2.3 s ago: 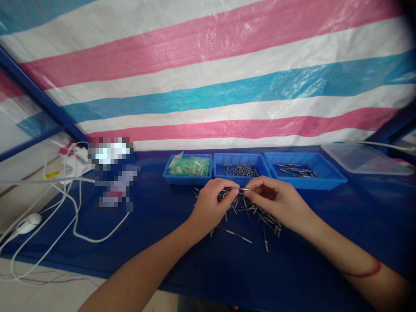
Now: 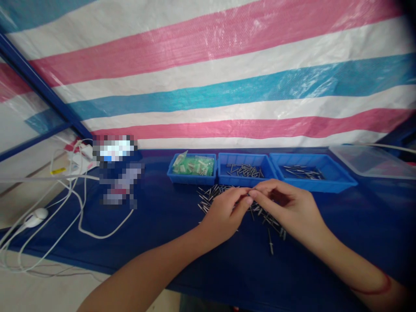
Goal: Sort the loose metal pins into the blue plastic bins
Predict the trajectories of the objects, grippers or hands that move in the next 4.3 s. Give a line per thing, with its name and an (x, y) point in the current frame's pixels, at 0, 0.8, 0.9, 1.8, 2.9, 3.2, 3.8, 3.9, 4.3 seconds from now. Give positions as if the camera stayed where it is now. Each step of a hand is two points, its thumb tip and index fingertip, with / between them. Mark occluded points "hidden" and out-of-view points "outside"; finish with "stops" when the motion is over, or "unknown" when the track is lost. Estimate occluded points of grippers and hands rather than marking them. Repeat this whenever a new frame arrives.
metal pin: (250, 193) (288, 155) (304, 153) hidden hidden hidden hidden hidden hidden
metal pin: hidden hidden hidden hidden (247, 189) (247, 188) (312, 155) (320, 155) hidden
left hand: (251, 199)/(257, 197) (251, 211)/(248, 203) (251, 215)/(249, 207) (244, 203)/(242, 203) (241, 186)/(242, 186) (242, 189)/(245, 187) (268, 246)/(267, 227) (277, 270)/(284, 243) (266, 240)/(268, 242)
right hand: (253, 194)/(254, 195) (296, 163)/(293, 167) (311, 159)/(310, 165) (259, 191)/(256, 194) (251, 192)/(241, 195) (250, 194)/(244, 193) (317, 154)/(313, 160) (324, 154)/(319, 160) (296, 162)/(294, 158)

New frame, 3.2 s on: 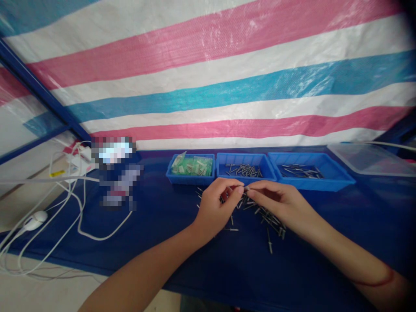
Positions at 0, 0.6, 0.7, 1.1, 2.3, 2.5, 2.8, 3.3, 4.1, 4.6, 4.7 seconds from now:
metal pin: (245, 188) (310, 153) (318, 154) hidden hidden hidden hidden hidden hidden hidden hidden
metal pin: (270, 243) (270, 243) (270, 243) hidden (248, 194) (245, 193) (278, 162) hidden hidden hidden hidden
left hand: (241, 189)/(243, 187) (267, 245)/(266, 226) (276, 269)/(283, 242) (264, 240)/(267, 242) (254, 201)/(252, 199) (248, 196)/(244, 195) (256, 213)/(254, 201) (253, 220)/(251, 217) (243, 207)/(240, 207) (249, 198)/(247, 191) (247, 195)/(246, 197)
right hand: (249, 193)/(243, 193) (315, 153)/(311, 159) (321, 152)/(317, 159) (294, 161)/(292, 157) (251, 198)/(248, 194) (254, 196)/(248, 192) (289, 166)/(287, 168) (287, 169)/(290, 161) (263, 186)/(260, 182) (247, 202)/(240, 205) (247, 202)/(240, 204)

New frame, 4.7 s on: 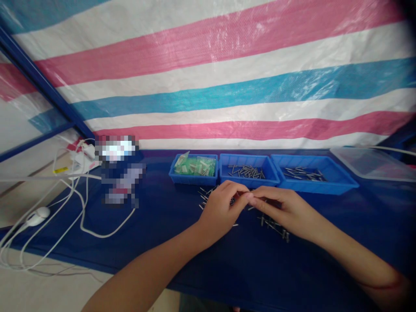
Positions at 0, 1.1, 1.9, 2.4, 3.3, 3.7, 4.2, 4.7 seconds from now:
metal pin: hidden hidden (243, 246) (243, 246) (243, 246) (246, 248) (254, 204) (251, 195)
left hand: (251, 196)/(250, 198) (248, 210)/(247, 208) (242, 203)/(238, 201) (247, 195)/(247, 196) (249, 192)/(246, 191) (249, 257)/(247, 239) (256, 209)/(252, 213) (251, 198)/(252, 197)

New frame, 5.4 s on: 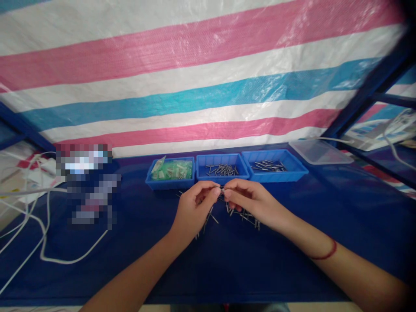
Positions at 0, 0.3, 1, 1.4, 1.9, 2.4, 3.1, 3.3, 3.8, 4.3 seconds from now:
metal pin: hidden hidden hidden hidden hidden hidden (226, 197) (223, 198) (247, 162) hidden
left hand: (219, 190)/(220, 188) (219, 193)/(222, 191) (240, 232)/(238, 209) (238, 232)/(237, 230) (236, 228)/(234, 223) (223, 211)/(228, 208) (227, 203)/(231, 203) (229, 203)/(229, 205) (226, 207)/(223, 191) (221, 206)/(220, 205)
right hand: (223, 194)/(223, 198) (220, 198)/(219, 206) (267, 157)/(268, 160) (273, 156)/(275, 152) (262, 161)/(262, 162) (235, 189)/(233, 192) (227, 195)/(227, 200) (229, 200)/(227, 203) (256, 170)/(256, 174) (256, 168)/(258, 169)

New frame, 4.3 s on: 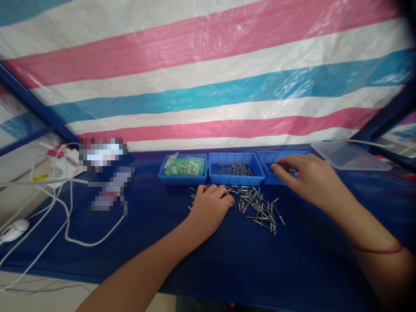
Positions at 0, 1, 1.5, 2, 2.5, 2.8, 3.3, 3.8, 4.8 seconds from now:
pile of metal pins: (247, 205) (247, 205) (247, 205) (247, 205) (247, 205) (247, 205) (232, 209) (230, 212) (235, 217)
left hand: (233, 205)/(232, 204) (234, 192)/(236, 189) (234, 193)/(237, 192) (239, 214)/(242, 207) (239, 210)/(236, 208) (237, 208)/(233, 208) (218, 229)/(213, 195) (238, 238)/(229, 202) (241, 226)/(236, 204)
right hand: (275, 168)/(276, 170) (236, 206)/(228, 202) (243, 192)/(242, 192) (295, 157)/(297, 162) (251, 185)/(248, 188) (240, 204)/(240, 208) (253, 230)/(246, 196) (240, 222)/(235, 202) (232, 184)/(227, 178)

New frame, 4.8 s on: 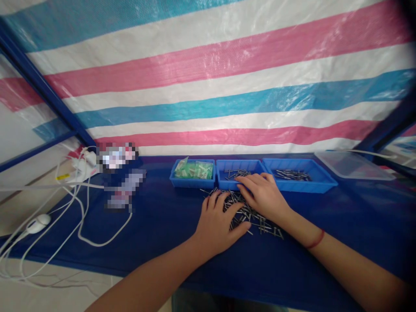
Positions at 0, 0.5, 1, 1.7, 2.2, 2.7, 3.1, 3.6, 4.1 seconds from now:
left hand: (249, 225)/(244, 205) (215, 187)/(216, 178) (212, 183)/(214, 178) (248, 195)/(249, 188) (247, 192)/(250, 190) (252, 197)/(250, 192) (251, 194)/(248, 190) (251, 215)/(250, 208) (253, 214)/(250, 212)
right hand: (241, 186)/(235, 181) (264, 178)/(265, 170) (270, 181)/(274, 176) (250, 197)/(248, 197) (253, 190)/(248, 184) (253, 193)/(252, 192) (254, 193)/(249, 193) (296, 166)/(295, 164) (260, 186)/(257, 186)

